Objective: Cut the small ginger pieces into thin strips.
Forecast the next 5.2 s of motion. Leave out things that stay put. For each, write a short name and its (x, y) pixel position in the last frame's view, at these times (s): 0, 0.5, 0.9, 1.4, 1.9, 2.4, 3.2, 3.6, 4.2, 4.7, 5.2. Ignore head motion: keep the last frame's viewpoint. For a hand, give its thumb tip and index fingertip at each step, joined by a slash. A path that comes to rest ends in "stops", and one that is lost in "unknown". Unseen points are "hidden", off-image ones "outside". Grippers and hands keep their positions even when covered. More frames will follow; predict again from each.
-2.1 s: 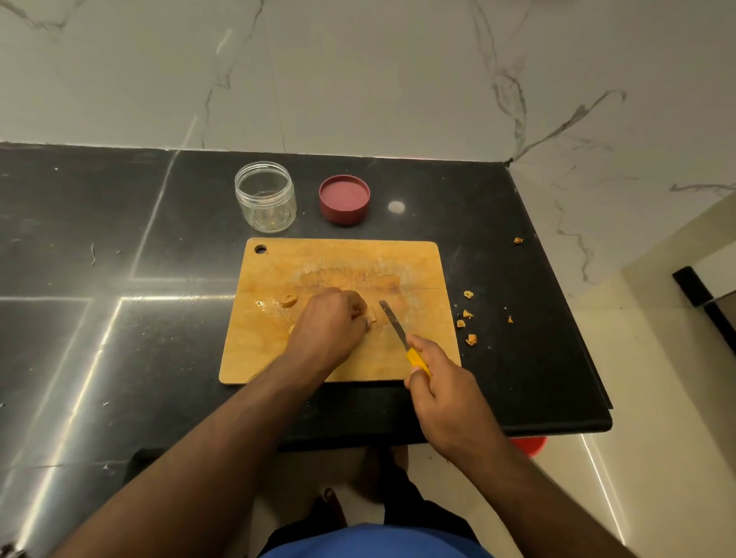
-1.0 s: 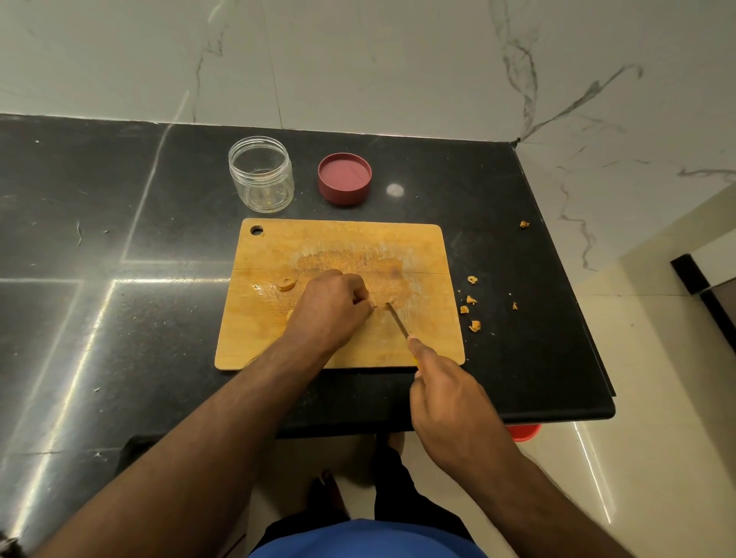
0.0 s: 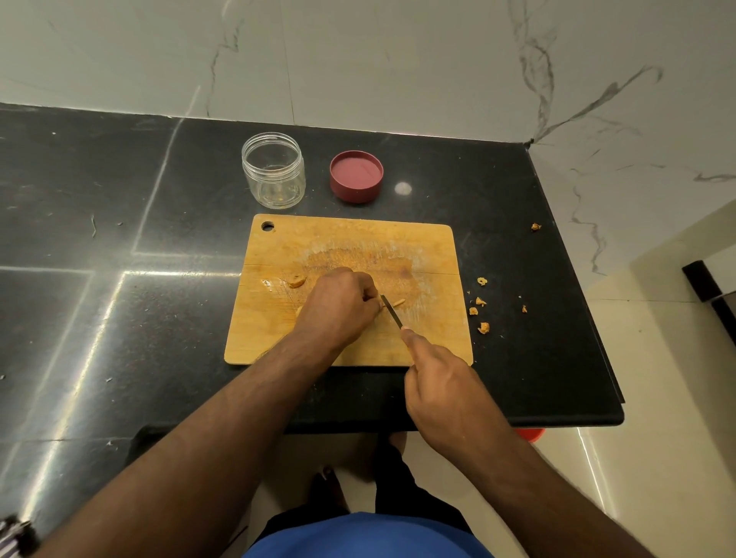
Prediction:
yellow-handled knife: (401, 328) (420, 332) (423, 333) (415, 328) (396, 321) (404, 340) (395, 321) (396, 328) (413, 332) (392, 321) (391, 321)
right hand: (408, 359)/(400, 316) (426, 359)/(420, 317) (428, 362)/(423, 319) (422, 355)/(415, 315) (402, 348)/(395, 307) (411, 371)/(405, 324) (402, 349)/(394, 306) (403, 359)/(395, 314) (417, 359)/(414, 312) (399, 350)/(389, 309) (407, 358)/(391, 310)

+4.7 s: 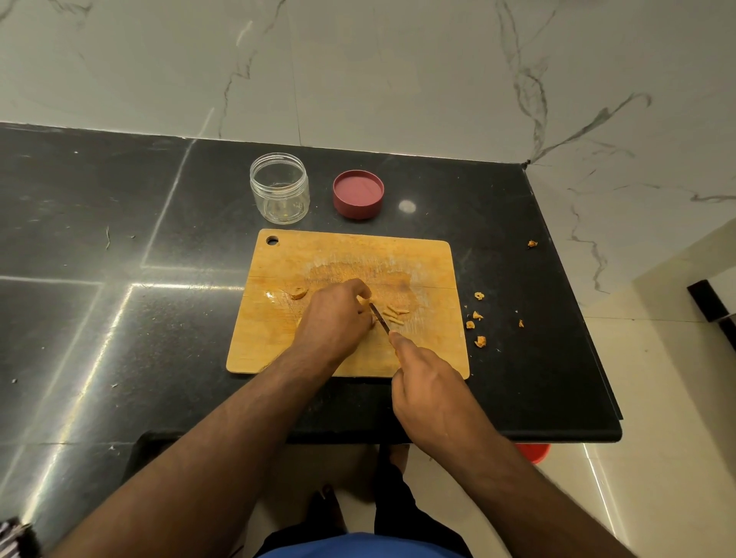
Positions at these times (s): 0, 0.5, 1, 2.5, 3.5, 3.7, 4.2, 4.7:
yellow-handled knife: (389, 333) (388, 332) (415, 348) (437, 346) (433, 353) (432, 343) (411, 345) (398, 352)
ginger slice: (373, 319) (376, 319) (379, 316) (392, 316) (395, 312) (400, 311) (408, 309) (408, 309)
left hand: (370, 311)/(370, 293) (370, 311)/(380, 310) (368, 307)/(379, 307) (389, 302)/(392, 301) (368, 283)/(380, 277) (358, 279)/(366, 272) (317, 303)/(321, 297) (322, 332)/(323, 319)
right hand: (395, 360)/(387, 321) (403, 368)/(389, 322) (423, 385)/(415, 338) (446, 374)/(440, 334) (447, 374)/(434, 336) (439, 370)/(426, 332) (423, 367)/(410, 330) (412, 374)/(399, 337)

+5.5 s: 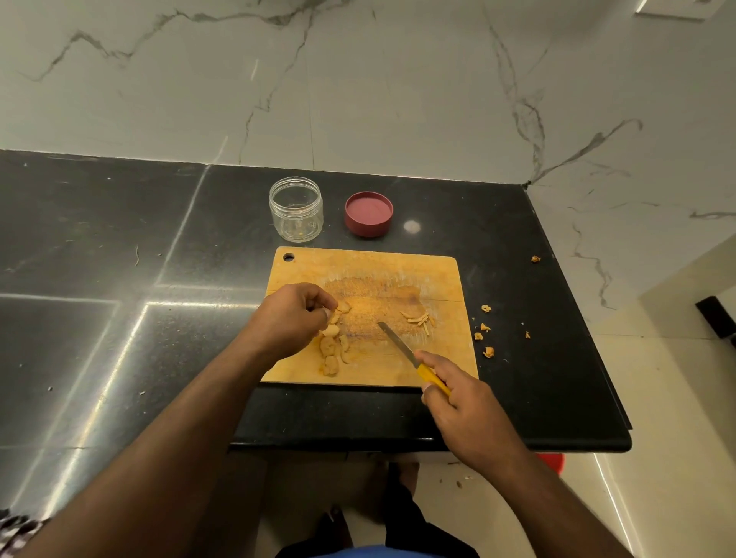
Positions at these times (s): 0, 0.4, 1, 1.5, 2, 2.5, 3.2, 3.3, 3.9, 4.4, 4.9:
yellow-handled knife: (414, 360) (427, 355) (425, 356) (422, 348) (403, 345) (396, 341) (417, 351) (410, 354) (393, 343) (416, 350) (397, 348)
ginger slice: (330, 314) (376, 325) (372, 329) (379, 327) stops
left hand: (326, 309)/(337, 305) (373, 319)/(380, 311) (371, 324)/(373, 314) (374, 322)/(376, 309) (376, 320)/(375, 312) (375, 321)/(374, 318) (375, 323)/(374, 314) (374, 321)/(373, 313) (373, 323)/(375, 321) stops
right hand: (428, 383)/(415, 349) (438, 378)/(425, 344) (436, 380)/(425, 345) (430, 373)/(425, 332) (409, 371)/(404, 329) (399, 371)/(394, 329) (419, 381)/(419, 335) (414, 380)/(412, 336) (398, 373)/(392, 331) (417, 383)/(417, 336) (401, 374)/(398, 331)

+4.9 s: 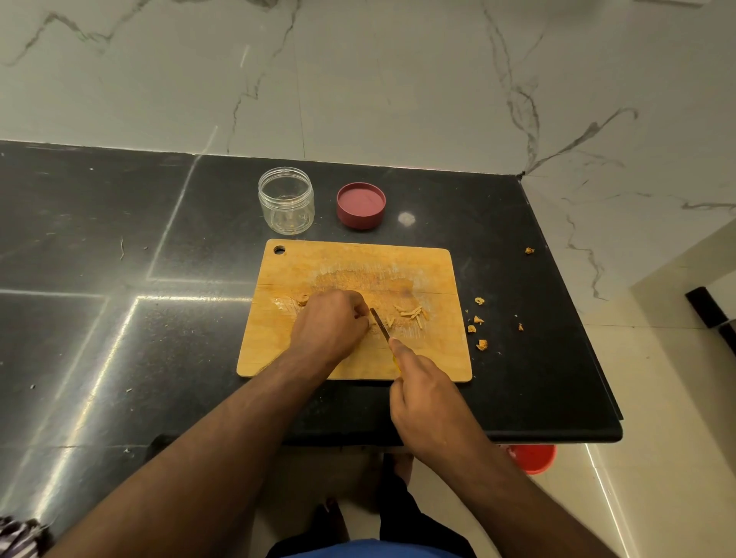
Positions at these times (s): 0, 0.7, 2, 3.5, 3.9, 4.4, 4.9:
yellow-handled knife: (390, 342) (407, 348) (408, 344) (386, 341) (382, 341) (396, 351) (409, 350)
ginger slice: (374, 323) (374, 320) (371, 321) (369, 321) (369, 320) (373, 321) (398, 322)
left hand: (364, 316)/(366, 313) (364, 317)/(365, 315) (365, 316)/(364, 313) (361, 316)/(360, 315) (361, 316)/(362, 316) (347, 310)/(355, 302) (329, 315)/(337, 307)
right hand: (393, 368)/(390, 324) (408, 383)/(407, 334) (411, 377)/(409, 330) (393, 367)/(386, 325) (390, 371)/(383, 329) (403, 379)/(397, 334) (413, 380)/(408, 336)

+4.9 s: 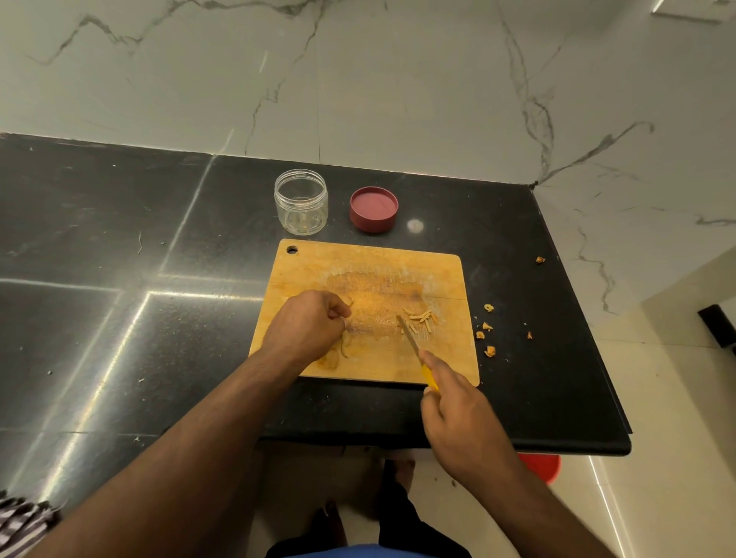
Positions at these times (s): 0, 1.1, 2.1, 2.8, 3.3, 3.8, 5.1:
yellow-handled knife: (419, 353) (407, 362) (429, 365) (433, 368) (438, 372) (436, 368) (422, 355)
ginger slice: (329, 359) (335, 356) (363, 319) (369, 312) (375, 319) stops
left hand: (340, 315)/(348, 308) (337, 363)/(346, 348) (367, 315)/(369, 313) (375, 312)/(383, 307) (367, 318)/(380, 307) (386, 314)/(379, 314) (380, 318)/(377, 304)
right hand: (422, 383)/(418, 339) (416, 388)/(406, 347) (438, 393)/(428, 353) (441, 394)/(432, 354) (445, 396)/(436, 356) (443, 393)/(434, 353) (429, 375)/(421, 337)

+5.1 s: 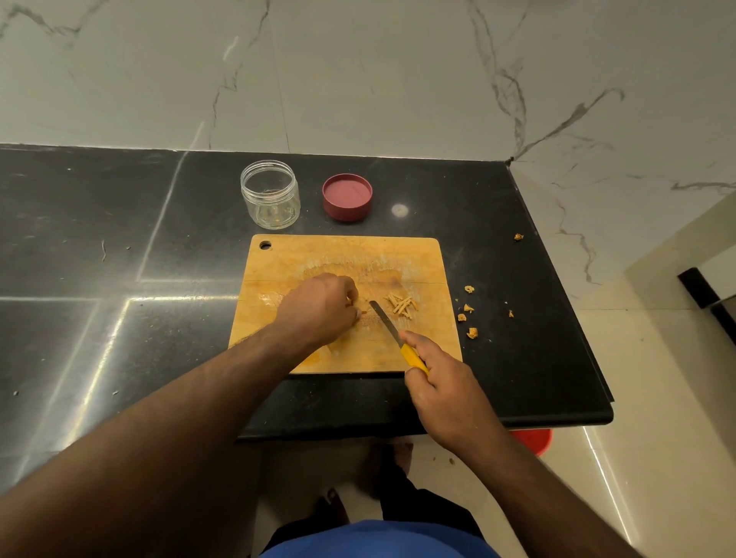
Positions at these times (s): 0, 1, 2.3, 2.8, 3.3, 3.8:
yellow-handled knife: (401, 343) (376, 327) (375, 327) (381, 344) (380, 328) (370, 326)
right hand: (409, 362)/(400, 325) (381, 352)/(377, 311) (379, 352)/(374, 311) (385, 375)/(380, 328) (384, 353)/(379, 312) (376, 356)/(369, 314)

